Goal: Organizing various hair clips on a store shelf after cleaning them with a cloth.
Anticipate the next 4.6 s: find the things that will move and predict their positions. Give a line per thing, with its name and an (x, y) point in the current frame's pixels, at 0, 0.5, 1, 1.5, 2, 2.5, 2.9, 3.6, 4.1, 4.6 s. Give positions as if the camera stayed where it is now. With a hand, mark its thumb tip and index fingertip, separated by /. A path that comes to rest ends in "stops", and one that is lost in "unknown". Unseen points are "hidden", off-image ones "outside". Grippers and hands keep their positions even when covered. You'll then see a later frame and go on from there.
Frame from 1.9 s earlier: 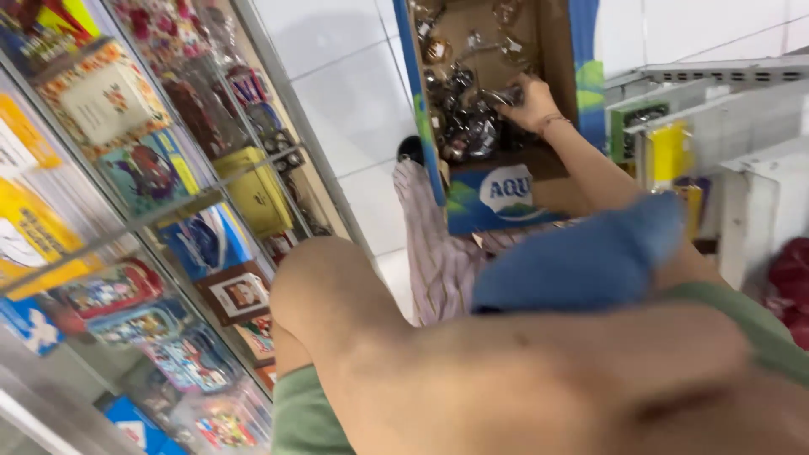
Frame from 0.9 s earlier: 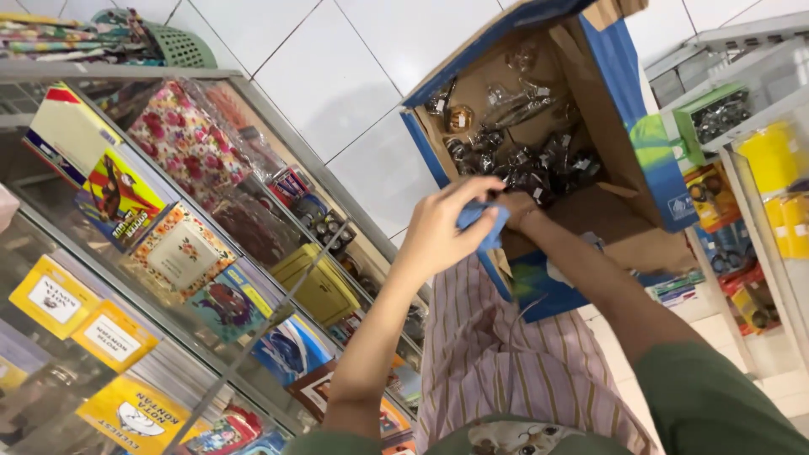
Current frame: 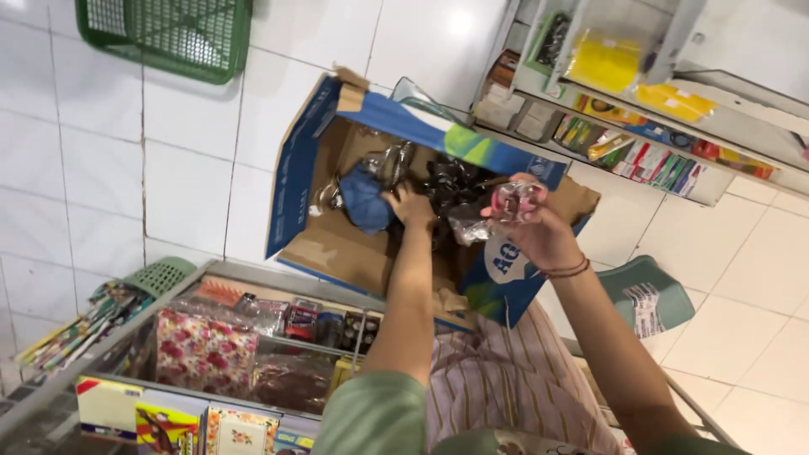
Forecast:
pink and maroon hair clip: (513, 202) (550, 211) (691, 374) outside outside outside outside outside outside hidden
small dark olive hair clip: hidden hidden (483, 387) outside outside outside outside outside outside outside
large dark purple hair clip: hidden (474, 216) (574, 372) outside outside outside outside hidden hidden hidden
left hand: (431, 213)/(418, 195) (440, 185)/(412, 181) (436, 407)/(527, 339) outside outside outside outside outside outside outside
right hand: (524, 215)/(512, 181) (572, 224)/(549, 179) (734, 387)/(682, 301) outside outside outside outside outside outside unknown

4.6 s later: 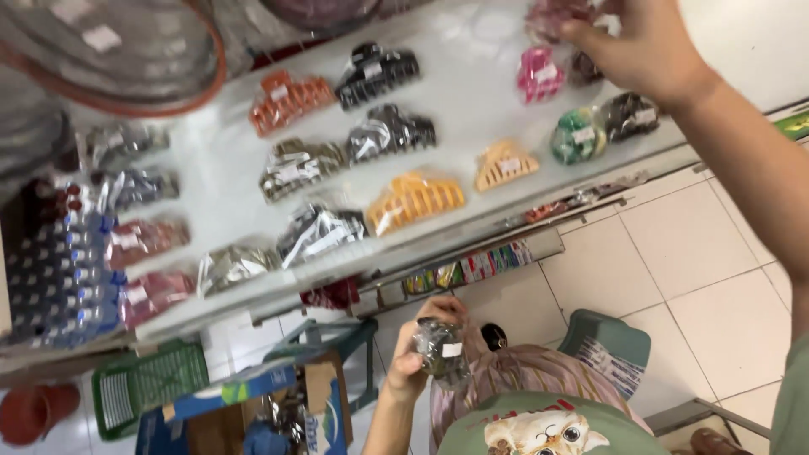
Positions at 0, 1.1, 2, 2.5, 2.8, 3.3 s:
pink and maroon hair clip: (560, 18) (520, 39) (511, 36) (517, 50) stops
small dark olive hair clip: (440, 348) (444, 309) (472, 318) (492, 310) (465, 232) (545, 124)
large dark purple hair clip: hidden hidden hidden hidden (522, 259) (511, 188)
left hand: (417, 363)/(456, 335) (420, 326)/(454, 297) (459, 341)/(484, 298) (476, 341)/(507, 277) (482, 277)/(458, 191) (578, 189)/(510, 117)
right hand: (566, 32)/(567, 12) (520, 35)/(522, 9) (548, 89)/(523, 40) (524, 64)/(506, 40) (528, 65)/(515, 58) (589, 160)/(546, 100)

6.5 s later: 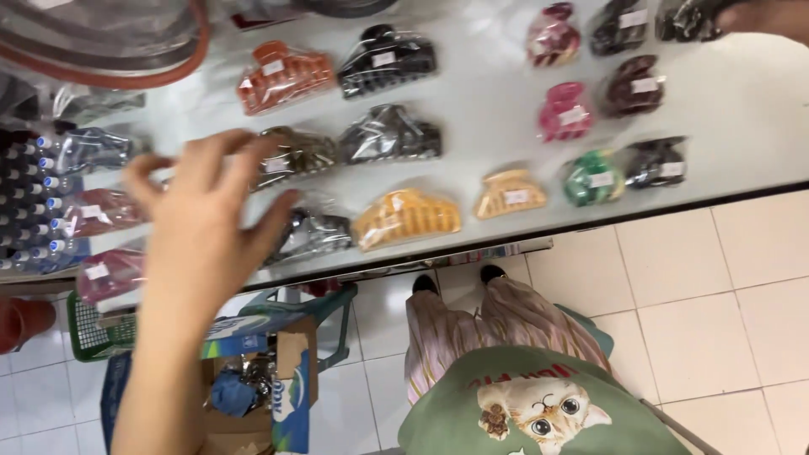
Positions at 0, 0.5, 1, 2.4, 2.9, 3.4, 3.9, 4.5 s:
small dark olive hair clip: hidden (714, 5) outside hidden hidden hidden hidden hidden
small peach hair clip: hidden hidden hidden hidden hidden hidden (249, 345) (231, 391)
left hand: (297, 199)/(277, 145) (542, 227)/(542, 172) (589, 81)/(633, 4) outside (265, 394)/(262, 386) (278, 368)/(253, 360) (249, 341)/(247, 350) (230, 381)/(235, 386)

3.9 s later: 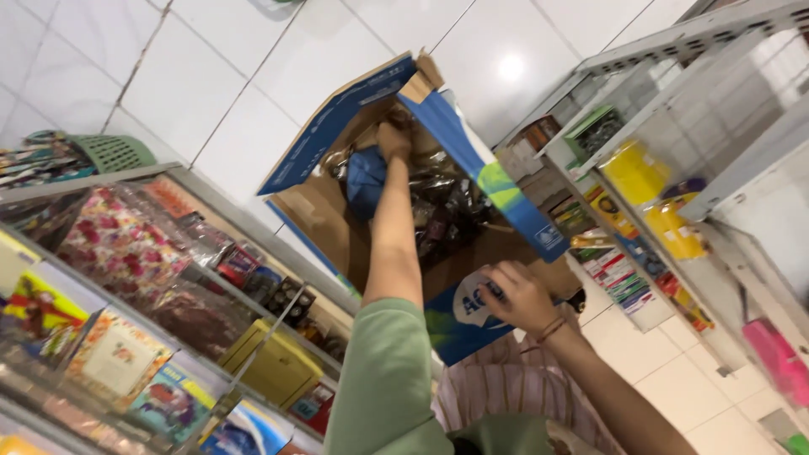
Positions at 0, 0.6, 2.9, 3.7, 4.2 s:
blue cloth: (364, 181) (364, 181) (364, 181) (364, 181) (334, 159)
small peach hair clip: (399, 116) (372, 155) outside hidden hidden
left hand: (411, 117)/(394, 119) (385, 148)/(382, 157) outside (524, 357)/(521, 325) (379, 183)/(369, 154)
right hand: (482, 286)/(485, 273) (510, 316)/(508, 302) outside (637, 368)/(641, 338) (419, 222)/(415, 201)

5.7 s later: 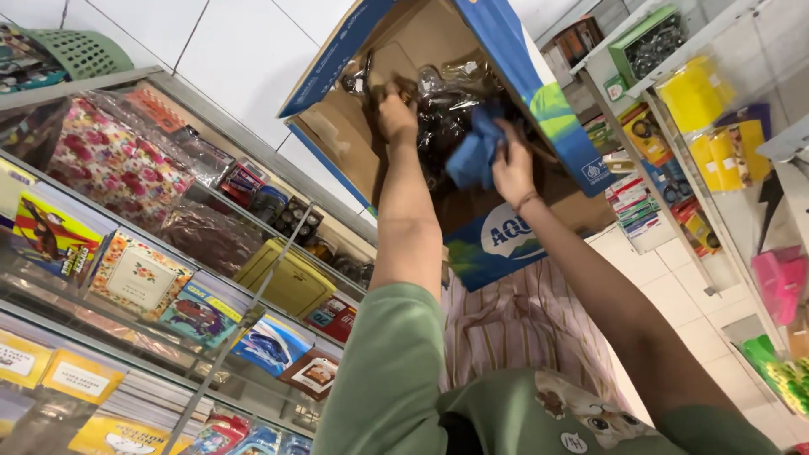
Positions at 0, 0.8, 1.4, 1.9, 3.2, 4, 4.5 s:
blue cloth: (475, 152) (421, 56) stops
amber brown hair clip: (396, 91) (481, 139) (477, 210) outside outside outside outside
small dark gray hair clip: hidden (389, 128) (443, 169) (567, 261) outside outside outside
left hand: (414, 102)/(395, 86) (414, 127)/(389, 116) (392, 101)/(372, 100) (565, 265)/(585, 233) outside outside outside
right hand: (499, 139)/(498, 115) (466, 143)/(481, 126) (478, 216)/(486, 190) outside/(773, 432) outside outside outside

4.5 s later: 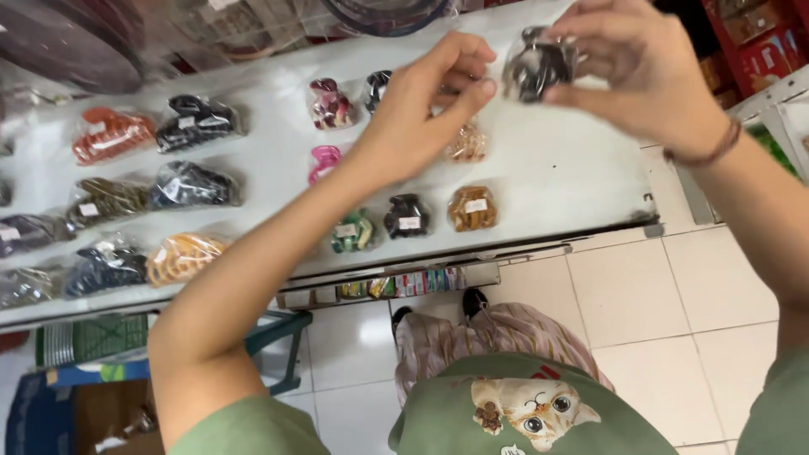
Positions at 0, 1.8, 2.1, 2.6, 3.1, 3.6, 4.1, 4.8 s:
left hand: (487, 96)/(484, 58) outside/(279, 429) outside outside (201, 402)/(202, 399) (226, 392)/(212, 395) (221, 393)/(223, 392) (202, 388)/(188, 388)
right hand: (547, 102)/(544, 38) (501, 340)/(473, 298) (274, 439)/(254, 425) (232, 399)/(223, 394) (157, 416)/(148, 416) (215, 384)/(210, 385) (215, 380)/(212, 378) (225, 381)/(214, 373)

